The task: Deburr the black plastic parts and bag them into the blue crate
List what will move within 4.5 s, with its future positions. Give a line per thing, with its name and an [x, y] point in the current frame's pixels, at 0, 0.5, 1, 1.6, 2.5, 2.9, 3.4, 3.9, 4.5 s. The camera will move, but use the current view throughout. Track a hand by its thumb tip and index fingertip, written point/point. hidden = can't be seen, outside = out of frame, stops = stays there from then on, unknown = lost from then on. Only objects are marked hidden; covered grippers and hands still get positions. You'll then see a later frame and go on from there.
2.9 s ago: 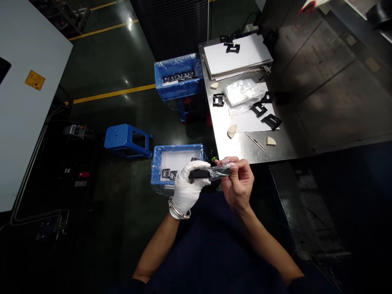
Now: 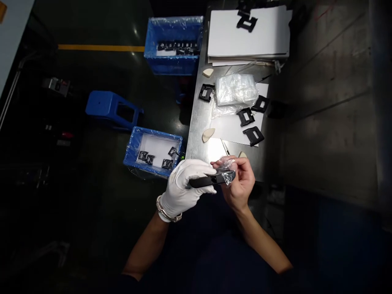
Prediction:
black plastic part: [210, 180] [218, 186] [202, 193] [187, 175] [187, 181] [183, 179] [182, 176] [183, 176] [181, 173]
small clear plastic bag: [227, 171] [235, 176] [217, 184] [197, 168] [193, 166] [188, 162] [185, 159] stops
beige wedge-shaped pad: [243, 155] [243, 155] [243, 155] [242, 157] [200, 196] [200, 184] [198, 180] [197, 178] [215, 168]
left hand: [216, 188]/[214, 179] [225, 194]/[221, 191] [213, 198]/[206, 193] [195, 176]/[185, 175] [186, 181]/[184, 178] [186, 180]/[182, 179] [185, 178]/[180, 178] [185, 178]/[182, 176] [188, 175]/[177, 180]
right hand: [233, 164]/[230, 165] [244, 166]/[240, 166] [229, 176]/[223, 178] [242, 157]/[245, 157] [195, 199]/[189, 198] [192, 192]/[186, 194] [191, 187]/[186, 188] [190, 181]/[191, 186] [203, 175]/[202, 173]

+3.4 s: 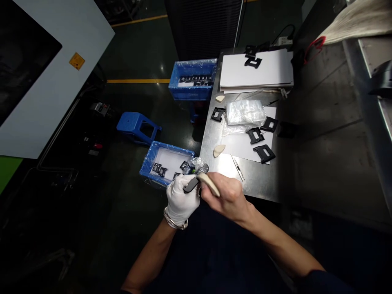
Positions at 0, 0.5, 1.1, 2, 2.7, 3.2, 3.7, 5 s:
black plastic part: [195, 180] [196, 180] [195, 177] [196, 182] [192, 176] [194, 183] [194, 183] [187, 174]
small clear plastic bag: [199, 166] [200, 164] [200, 163] [200, 160] [198, 161] [203, 160] [200, 164] [194, 159]
beige wedge-shaped pad: [209, 185] [209, 182] [223, 174] [209, 178] [213, 199] [207, 183] [204, 186] [213, 191]
left hand: [198, 182]/[194, 181] [198, 183]/[196, 180] [201, 180]/[191, 182] [200, 183]/[196, 181] [196, 179]/[188, 182] [202, 186]/[197, 183] [202, 182]/[197, 184] [194, 175]/[185, 181]
right hand: [203, 187]/[199, 187] [203, 182]/[204, 186] [214, 177]/[213, 175] [203, 182]/[207, 189] [208, 197]/[210, 202] [202, 184]/[206, 191] [200, 181]/[203, 186] [201, 186]/[202, 190]

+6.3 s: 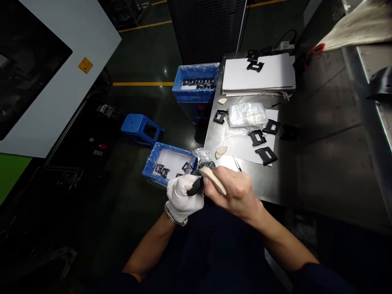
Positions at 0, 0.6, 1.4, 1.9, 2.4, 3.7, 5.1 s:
black plastic part: [199, 182] [197, 177] [191, 175] [186, 180] [195, 188] [216, 170] [208, 158]
small clear plastic bag: [204, 158] [200, 160] [195, 161] [193, 161] [201, 168] [230, 170] hidden
beige wedge-shaped pad: [214, 180] [209, 181] [214, 186] [207, 201] [205, 194] [249, 172] [234, 165]
left hand: [202, 184]/[198, 186] [200, 182]/[196, 185] [196, 177]/[185, 183] [194, 180]/[181, 188] [202, 190]/[196, 191] [222, 174]/[213, 169] [211, 155]/[211, 152]
right hand: [206, 181]/[213, 188] [203, 175]/[206, 180] [208, 183]/[212, 192] [203, 198]/[207, 205] [198, 189]/[204, 197] [233, 170]/[236, 173] [229, 161]/[234, 159]

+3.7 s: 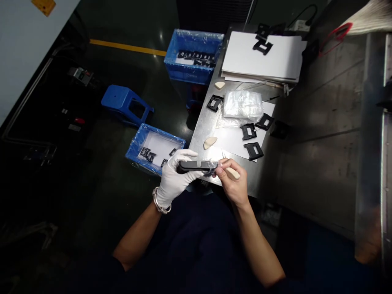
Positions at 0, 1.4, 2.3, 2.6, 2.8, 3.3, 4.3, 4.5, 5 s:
black plastic part: [197, 167] [194, 150] hidden hidden hidden hidden [207, 116] [204, 116] [202, 121]
small clear plastic bag: [213, 167] hidden hidden hidden hidden hidden hidden hidden [208, 130]
beige wedge-shaped pad: [232, 172] [220, 157] hidden hidden hidden [208, 148] hidden hidden [219, 155]
left hand: [203, 172]/[194, 165] [197, 146]/[197, 143] unknown
right hand: [216, 168]/[218, 171] [216, 154]/[221, 151] [208, 151]/[219, 139] [207, 151]/[219, 139] [207, 151]/[219, 139] [206, 149]/[219, 139] [207, 150]/[221, 139] [207, 151]/[221, 139] [207, 151]/[217, 142]

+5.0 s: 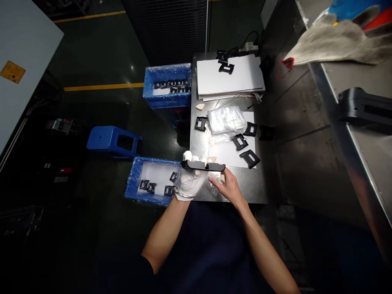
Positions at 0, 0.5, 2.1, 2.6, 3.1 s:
black plastic part: [203, 166] [203, 172] [211, 156] [210, 152] [209, 147]
beige wedge-shaped pad: [222, 178] [234, 192] hidden hidden [209, 162]
left hand: [202, 171]/[190, 165] [198, 175]/[189, 169] [216, 158]/[212, 157] unknown
right hand: [210, 178]/[216, 165] [216, 189]/[222, 173] [207, 170]/[216, 155] stops

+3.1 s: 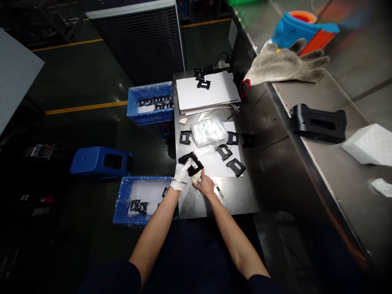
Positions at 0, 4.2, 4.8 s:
black plastic part: [191, 163] hidden [162, 196]

